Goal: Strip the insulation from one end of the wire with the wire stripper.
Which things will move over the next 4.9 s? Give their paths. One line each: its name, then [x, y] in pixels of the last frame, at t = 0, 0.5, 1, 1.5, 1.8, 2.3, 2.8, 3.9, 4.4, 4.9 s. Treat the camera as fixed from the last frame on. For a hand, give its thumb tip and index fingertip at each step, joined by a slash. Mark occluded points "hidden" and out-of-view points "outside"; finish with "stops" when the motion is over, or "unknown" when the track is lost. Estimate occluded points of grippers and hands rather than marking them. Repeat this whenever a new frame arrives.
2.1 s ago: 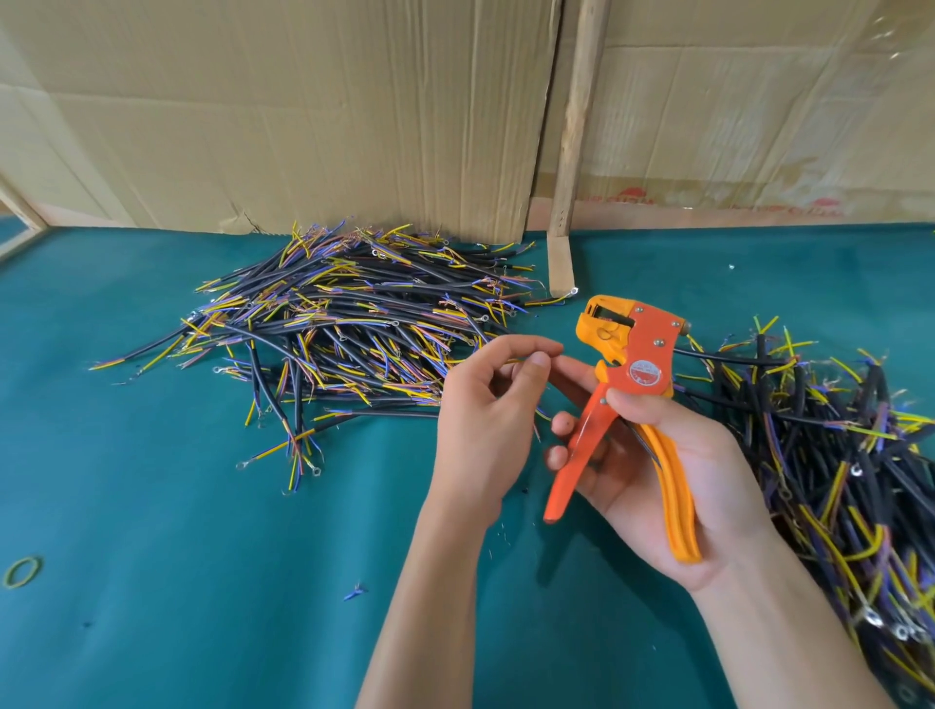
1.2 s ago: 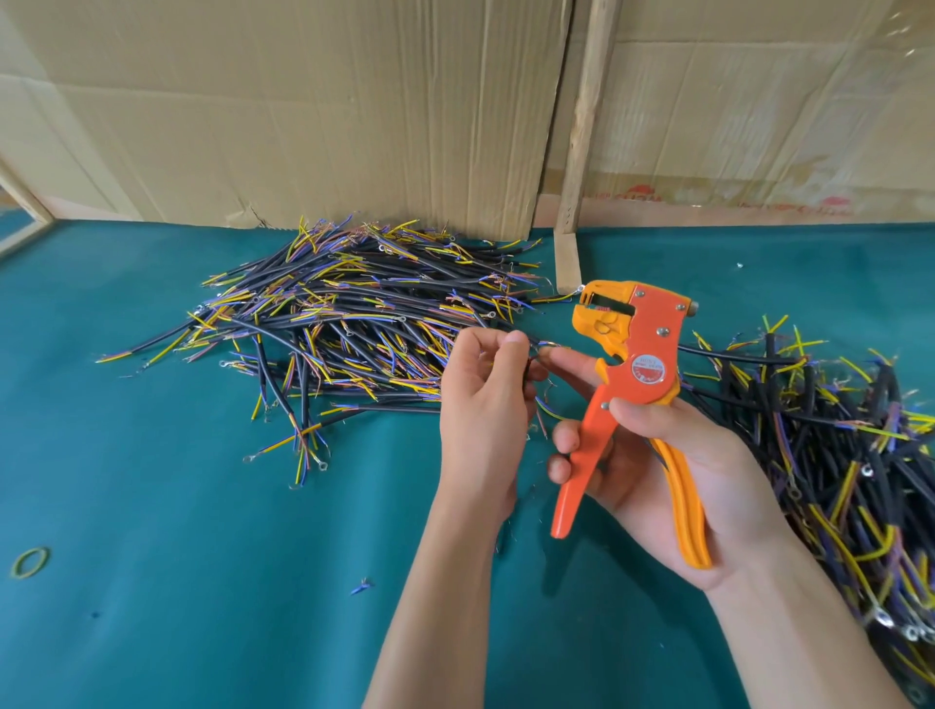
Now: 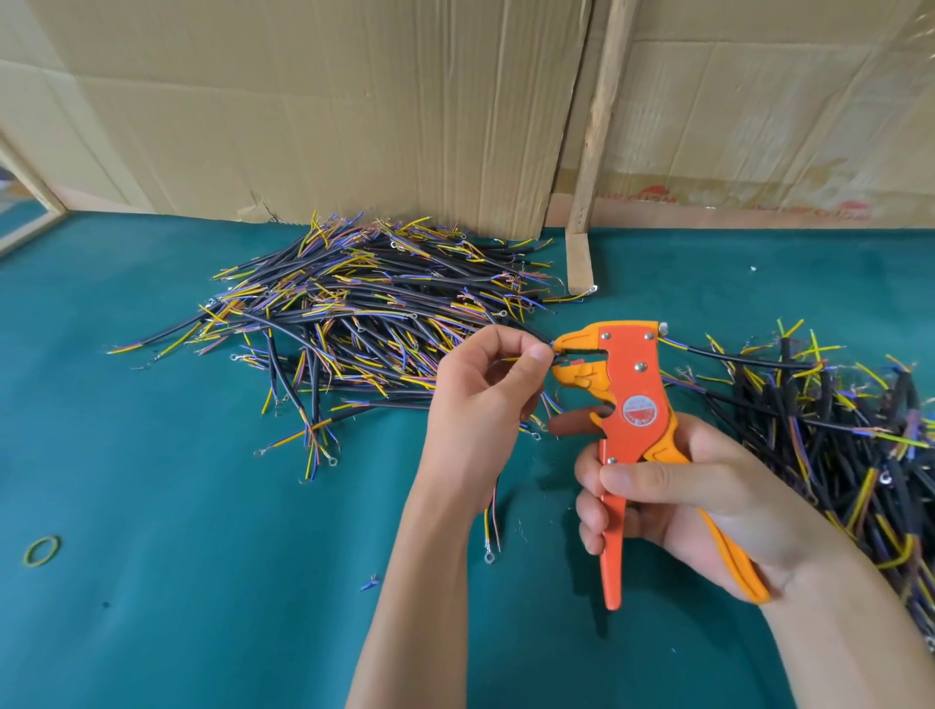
orange wire stripper: [637, 420] [637, 423] [633, 416] [622, 413] [620, 414] [632, 413] [626, 414] [632, 417] [637, 417] [654, 404]
black wire with colored leads: [497, 431] [488, 431] [493, 429] [489, 402] [486, 398] [490, 394] [485, 387] [485, 383] [487, 385] [491, 389]
left hand: [542, 346]/[543, 364] [546, 351]/[542, 367] [534, 348]/[533, 363] [521, 342]/[523, 357] [516, 349]/[523, 350] [527, 375]/[522, 345] [522, 372]/[501, 344] [523, 376]/[504, 349] [524, 379]/[500, 352] [530, 371]/[527, 342]
right hand: [595, 477]/[551, 433] [598, 485]/[556, 437] [589, 461]/[544, 436] [575, 453]/[532, 432] [572, 452]/[533, 434] [579, 445]/[543, 435] [578, 453]/[541, 438] [584, 454]/[548, 445] [579, 451]/[555, 442] [605, 427]/[558, 415]

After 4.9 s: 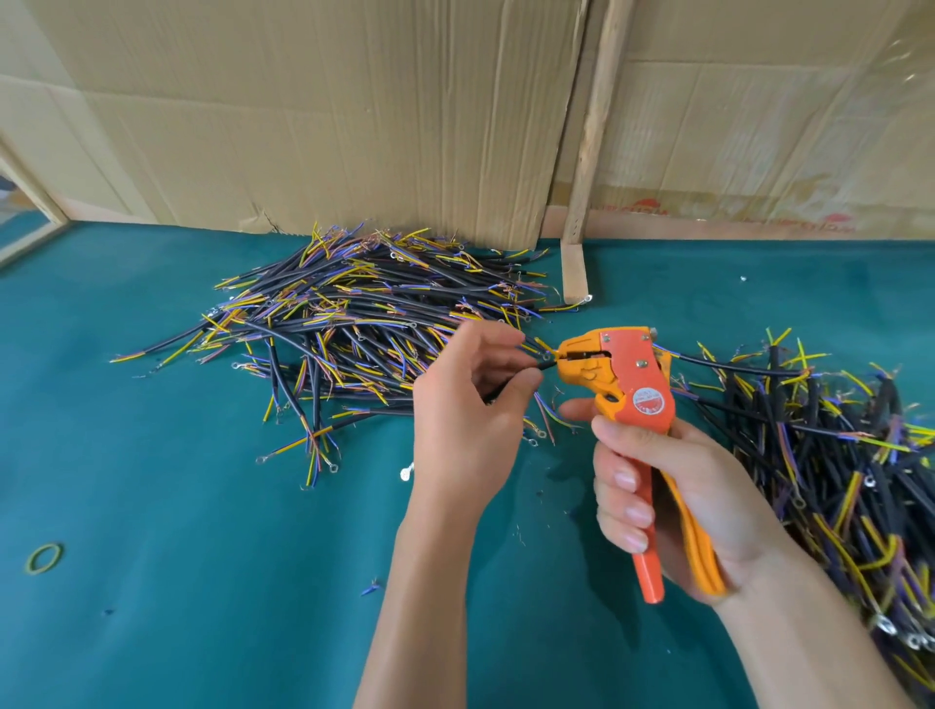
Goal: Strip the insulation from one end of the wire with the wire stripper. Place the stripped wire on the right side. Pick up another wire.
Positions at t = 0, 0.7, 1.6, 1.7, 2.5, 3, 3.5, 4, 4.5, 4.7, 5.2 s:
orange wire stripper: [646, 409] [625, 421] [619, 412] [619, 413] [603, 413] [664, 390] [690, 377] [681, 380] [669, 383] [615, 405] [637, 404]
black wire with colored leads: [489, 395] [451, 499] hidden hidden [718, 365] stops
black wire with colored leads: hidden hidden hidden [313, 328] [519, 444] [565, 384] [580, 380] [578, 376] [559, 382] [490, 388] [427, 484]
left hand: [526, 378]/[523, 350] [502, 416]/[509, 417] [314, 323]/[277, 362] [300, 318]/[284, 363] [513, 480]/[523, 451] [502, 468]/[513, 484] [488, 465]/[505, 476] [507, 469]/[524, 488] [453, 445]/[463, 460] [389, 425]/[393, 431] [333, 391]/[346, 404]
right hand: [599, 432]/[554, 421] [593, 448]/[549, 428] [597, 423]/[546, 413] [596, 425]/[547, 414] [602, 441]/[522, 414] [670, 402]/[568, 369] [700, 378]/[596, 346] [692, 381]/[591, 342] [668, 383]/[572, 358] [618, 418]/[520, 384] [612, 427]/[558, 395]

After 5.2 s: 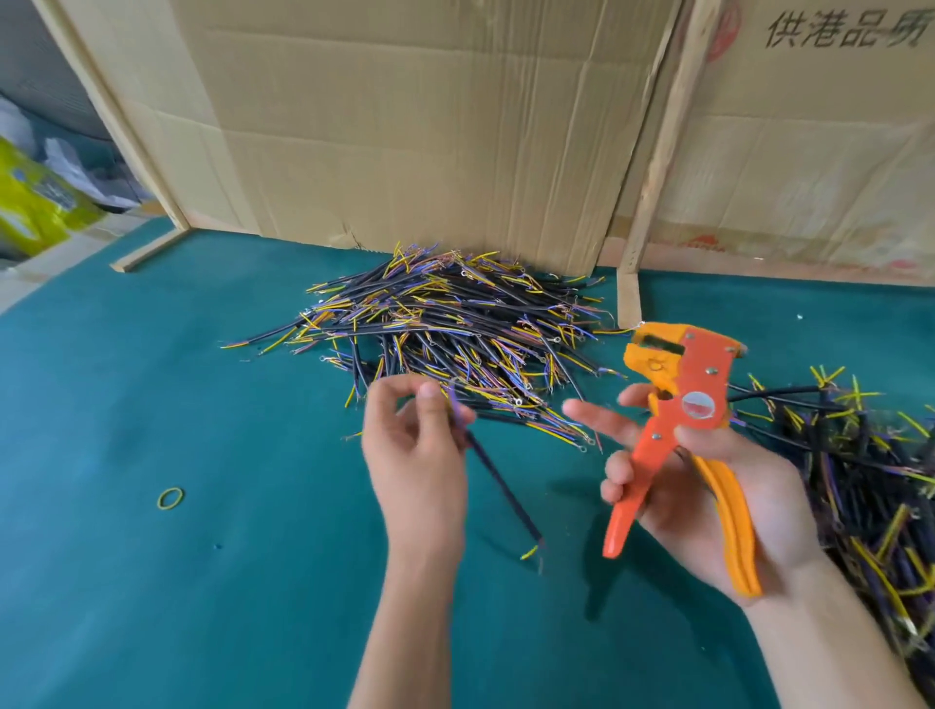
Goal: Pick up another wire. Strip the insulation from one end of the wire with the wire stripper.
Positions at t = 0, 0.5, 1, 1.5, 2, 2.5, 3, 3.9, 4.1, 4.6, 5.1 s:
orange wire stripper: [691, 414] [634, 425] [609, 445] [642, 432] [652, 428] [638, 438] stops
black wire with colored leads: [494, 471] [584, 450] [565, 465] [546, 449] [519, 454] [508, 429] [507, 429] [505, 427] stops
left hand: [421, 383]/[432, 395] [529, 410]/[537, 417] [551, 414]/[548, 430] [535, 415]/[535, 423] [524, 413]/[529, 413] [526, 416]/[538, 416] [525, 414]/[537, 415] [520, 411]/[533, 414] [520, 412]/[535, 415] [518, 411]/[531, 416] [515, 410]/[525, 418]
right hand: [667, 431]/[618, 402] [611, 443]/[549, 412] [555, 483]/[540, 464] [612, 448]/[575, 419] [631, 471]/[598, 416] [604, 454]/[570, 425] [594, 456]/[569, 443] [601, 453]/[575, 446] [600, 456]/[574, 448] [599, 456]/[575, 453] [590, 455]/[575, 459]

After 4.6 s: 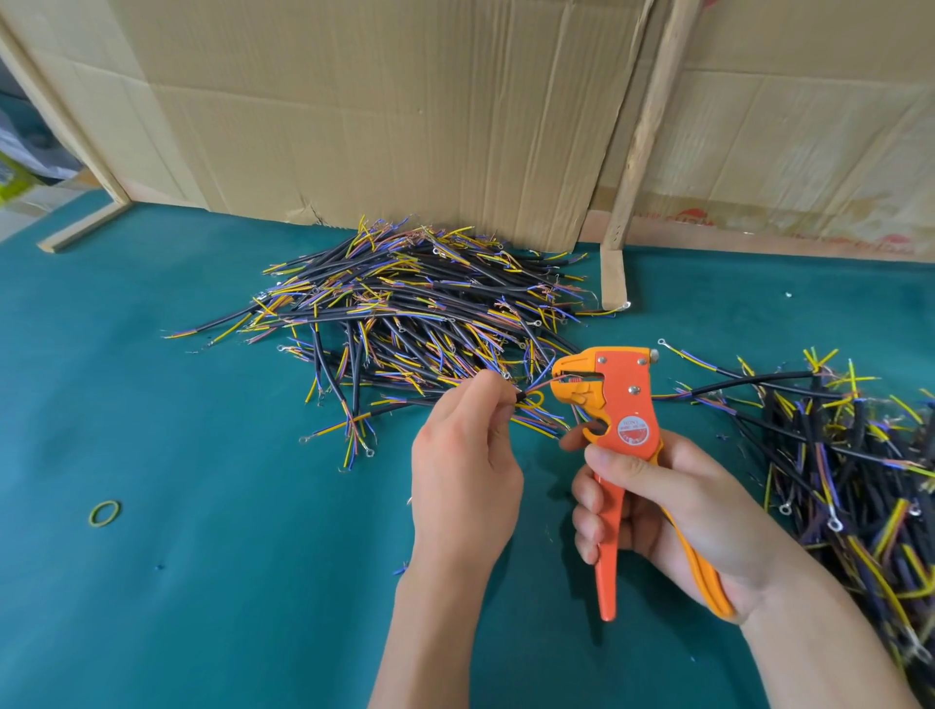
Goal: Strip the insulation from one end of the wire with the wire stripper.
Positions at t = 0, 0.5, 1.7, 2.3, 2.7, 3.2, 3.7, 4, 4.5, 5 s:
orange wire stripper: [630, 439] [628, 438] [586, 439] [602, 444] [606, 438] [603, 439] [607, 436] [614, 426] [656, 416] [609, 442]
black wire with colored leads: [476, 424] [473, 425] [442, 420] [448, 425] [452, 422] [455, 421] [458, 420] [459, 420] [433, 422] [437, 422]
left hand: [494, 406]/[508, 412] [490, 405]/[501, 414] [443, 396]/[453, 397] [463, 390]/[467, 398] [464, 388]/[469, 397] [468, 389]/[471, 397] [479, 388]/[476, 397] [480, 390]/[477, 398] [440, 386]/[441, 399] [453, 377]/[449, 396]
right hand: [583, 460]/[556, 453] [573, 459]/[556, 460] [566, 477]/[528, 435] [571, 474]/[527, 448] [576, 463]/[531, 445] [568, 474]/[534, 444] [569, 469]/[534, 443] [566, 460]/[538, 446] [588, 438]/[605, 456] [565, 515]/[543, 480]

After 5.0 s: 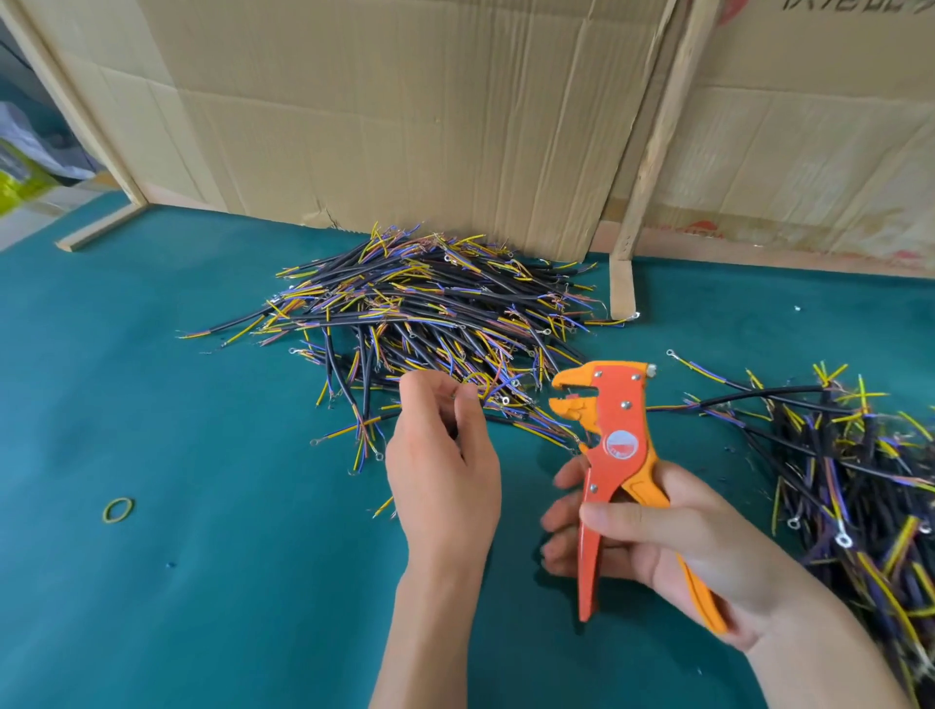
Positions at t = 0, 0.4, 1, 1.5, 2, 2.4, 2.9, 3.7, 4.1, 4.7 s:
black wire with colored leads: [449, 428] [465, 434] [476, 435] [487, 439] [484, 436] stops
left hand: [465, 385]/[461, 404] [488, 391]/[482, 408] [505, 398]/[497, 412] [531, 403]/[524, 407] [533, 407]/[530, 416] [524, 405]/[530, 422] [520, 403]/[529, 418] [520, 397]/[527, 417] stops
right hand: [575, 525]/[553, 489] [571, 539]/[544, 504] [588, 529]/[569, 498] [582, 533]/[560, 501] [587, 530]/[563, 497] [585, 530]/[566, 500] [589, 524]/[578, 505] [586, 522]/[582, 505] [583, 522]/[579, 507] [571, 509]/[588, 517]

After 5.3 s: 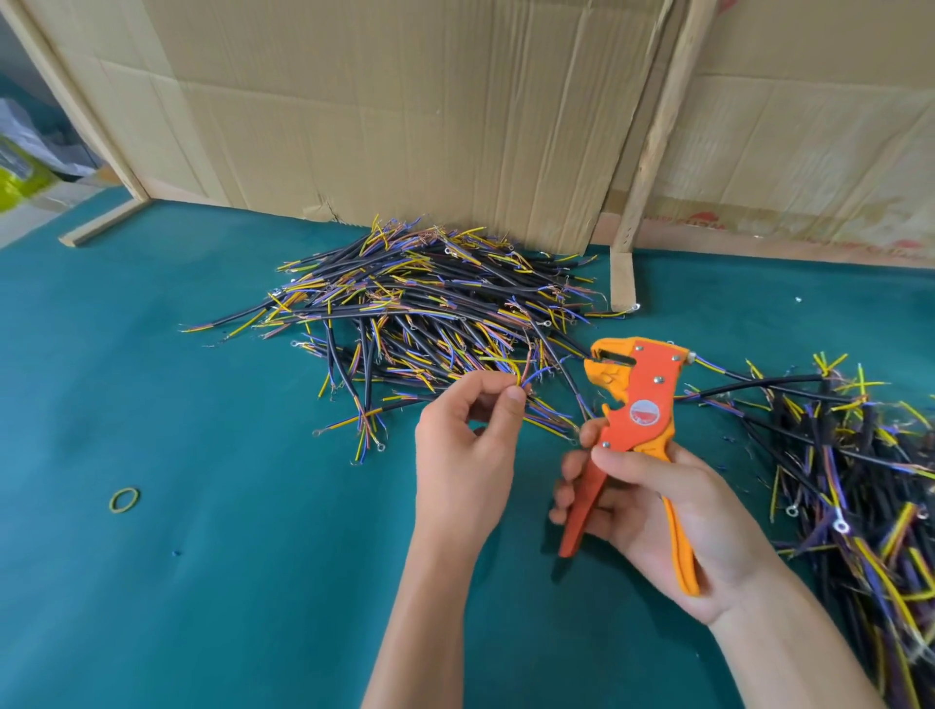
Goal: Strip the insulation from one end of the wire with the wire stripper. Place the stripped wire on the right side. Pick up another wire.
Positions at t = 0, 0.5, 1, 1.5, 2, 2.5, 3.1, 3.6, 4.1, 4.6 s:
orange wire stripper: [640, 421] [617, 424] [632, 424] [631, 424] [631, 424] [631, 420] [618, 430] [613, 434] [614, 438] [613, 448]
black wire with colored leads: [476, 421] [610, 426] [771, 432] stops
black wire with colored leads: hidden hidden hidden [395, 289] [489, 433] [505, 474] [492, 477] [492, 475] [486, 478] [481, 476]
right hand: [582, 462]/[569, 439] [600, 459]/[565, 443] [584, 463]/[558, 431] [587, 462]/[555, 435] [592, 460]/[549, 439] [590, 452]/[548, 430] [579, 469]/[539, 454] [580, 474]/[539, 454] [582, 488]/[540, 461] [584, 516]/[542, 479]

